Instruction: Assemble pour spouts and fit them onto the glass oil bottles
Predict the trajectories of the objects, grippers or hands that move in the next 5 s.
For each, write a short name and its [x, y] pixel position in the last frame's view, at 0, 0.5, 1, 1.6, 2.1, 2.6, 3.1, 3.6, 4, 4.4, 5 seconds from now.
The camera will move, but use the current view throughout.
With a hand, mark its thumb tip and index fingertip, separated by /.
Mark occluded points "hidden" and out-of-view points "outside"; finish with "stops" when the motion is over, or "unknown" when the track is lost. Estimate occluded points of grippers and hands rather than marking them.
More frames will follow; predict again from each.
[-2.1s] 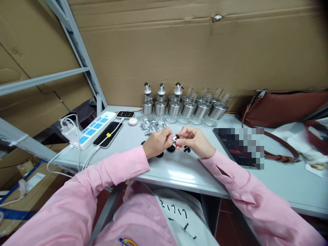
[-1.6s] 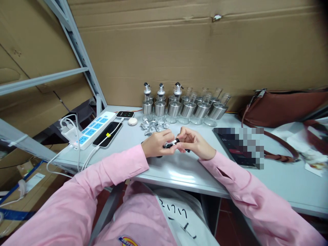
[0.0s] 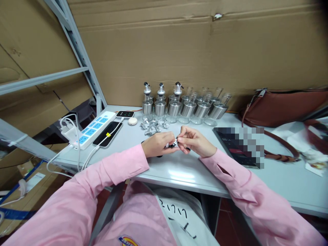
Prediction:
silver pour spout with black lever and stopper: [174, 143] [172, 142] [180, 133] [186, 128] [181, 131] [181, 130] [181, 130] [183, 130] [183, 129] [183, 129] [187, 127]
left hand: [179, 149]/[170, 147] [175, 144]/[168, 144] [178, 141]/[180, 133] [186, 120]/[183, 108] [166, 93]/[167, 85] [171, 99]/[175, 85] [182, 98]/[187, 93] [183, 102]/[186, 98] [182, 107]/[188, 100] [171, 105]/[178, 98] [189, 102]/[199, 91]
right hand: [177, 139]/[183, 138] [176, 141]/[174, 136] [186, 125]/[182, 128] [187, 124]/[183, 124] [182, 129]/[183, 132] [182, 129]/[182, 131] [182, 129]/[182, 131] [182, 128]/[182, 131] [182, 127]/[181, 129] [181, 128]/[182, 130] [186, 125]/[186, 128]

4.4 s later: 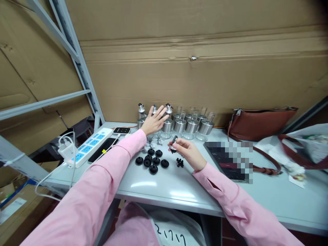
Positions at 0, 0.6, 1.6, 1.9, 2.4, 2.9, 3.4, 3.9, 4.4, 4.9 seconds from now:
silver pour spout with black lever and stopper: [173, 146] [177, 144] [190, 137] [187, 138] [183, 135] [174, 141] [172, 142] [172, 145] [194, 111] [183, 112]
glass oil bottle with steel sleeve: [180, 126] [180, 126] [173, 170] [169, 165] [168, 166] [168, 166] [168, 167] [167, 168] [181, 131] [177, 127]
left hand: [163, 123]/[169, 117] [178, 120]/[186, 112] [181, 145]/[178, 142] [175, 147]/[172, 138] [177, 153]/[174, 139] [177, 154]/[174, 140] [175, 155]/[176, 145] [177, 154]/[174, 157] [156, 130]/[157, 127] [139, 130]/[144, 120]
right hand: [171, 144]/[172, 146] [175, 142]/[176, 144] [189, 132]/[190, 138] [189, 133]/[191, 127] [193, 131]/[195, 130] [182, 137]/[182, 133] [177, 143]/[178, 137] [175, 148]/[176, 141] [188, 116]/[195, 110] [183, 117]/[181, 119]

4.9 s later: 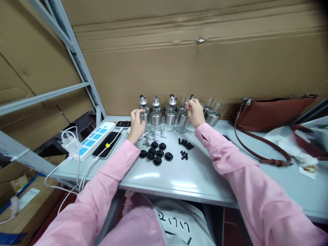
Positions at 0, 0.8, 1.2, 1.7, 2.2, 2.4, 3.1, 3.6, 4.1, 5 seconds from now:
silver pour spout body: hidden hidden [165, 133] [173, 136] [169, 142] [170, 141] [174, 143] [174, 142] [174, 146] [174, 146]
left hand: [142, 123]/[146, 113] [147, 124]/[152, 121] [149, 138]/[148, 135] [171, 147]/[169, 137] [172, 149]/[172, 137] [172, 148]/[171, 138] [175, 154]/[173, 146] stops
right hand: [188, 108]/[186, 110] [166, 131]/[163, 129] [168, 137]/[164, 133] [173, 142]/[173, 130] [170, 146]/[171, 136] [170, 145]/[171, 138] [176, 139]/[175, 135] [178, 137]/[178, 132] [182, 148]/[178, 144] [181, 148]/[177, 144]

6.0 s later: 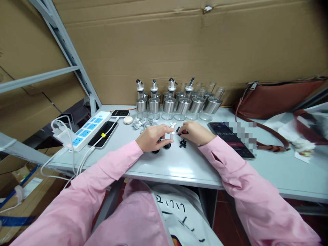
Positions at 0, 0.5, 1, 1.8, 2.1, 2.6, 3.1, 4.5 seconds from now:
silver pour spout body: [172, 133] [172, 134] [172, 131] [172, 131] [172, 131] [174, 130] [175, 132] [180, 126]
small black spout cap: [179, 133] [181, 131] [179, 119] [177, 121] [177, 122] [179, 121] [180, 124] [184, 116]
left hand: [173, 142]/[174, 133] [173, 142]/[175, 133] [172, 140]/[175, 131] [172, 140]/[175, 131] [172, 140]/[175, 131] [172, 141]/[176, 131] [174, 143]/[178, 135] [169, 147]/[165, 142]
right hand: [182, 135]/[178, 134] [177, 133]/[176, 134] [178, 122]/[179, 119] [177, 124]/[178, 121] [177, 125]/[179, 121] [178, 121]/[182, 129] [179, 125]/[177, 128] [180, 118]/[178, 121]

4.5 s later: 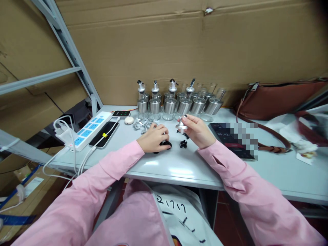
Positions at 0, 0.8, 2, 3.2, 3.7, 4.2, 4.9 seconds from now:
round black stopper: [167, 144] [170, 127] [172, 128] [173, 132] stops
left hand: [170, 147]/[166, 142] [169, 131]/[170, 127] [168, 132]/[168, 129] [168, 137]/[168, 134] [167, 137]/[168, 134] [166, 138]/[168, 135] [166, 139]/[176, 127]
right hand: [181, 119]/[179, 121] [180, 121]/[177, 124] [180, 122]/[178, 125] [182, 119]/[182, 122] [180, 121]/[181, 123] [178, 123]/[180, 126] [177, 124]/[180, 127]

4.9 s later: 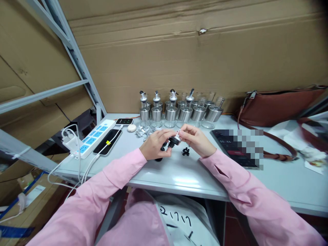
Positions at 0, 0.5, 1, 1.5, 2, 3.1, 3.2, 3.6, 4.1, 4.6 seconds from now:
silver pour spout body: [177, 137] [173, 131] [172, 133] [173, 132] [173, 131] [174, 132] [174, 132] [173, 132] stops
round black stopper: [174, 141] [171, 137] [170, 137] [172, 137] [172, 137] [174, 138] [174, 137] [173, 138] [172, 135] [172, 135]
left hand: [168, 146]/[177, 135] [166, 143]/[171, 132] [167, 143]/[171, 132] [169, 144]/[173, 132] [171, 143]/[172, 132] [171, 141]/[173, 133] [172, 141]/[173, 134] [173, 141]/[172, 134] [169, 139]/[173, 128] [169, 140]/[172, 130]
right hand: [179, 133]/[181, 135] [175, 140]/[175, 126] [173, 144]/[171, 131] [174, 144]/[173, 134] [176, 143]/[172, 133] [176, 143]/[175, 137] [176, 143]/[175, 138] [176, 143]/[175, 138] [171, 139]/[175, 135] [176, 139]/[175, 133]

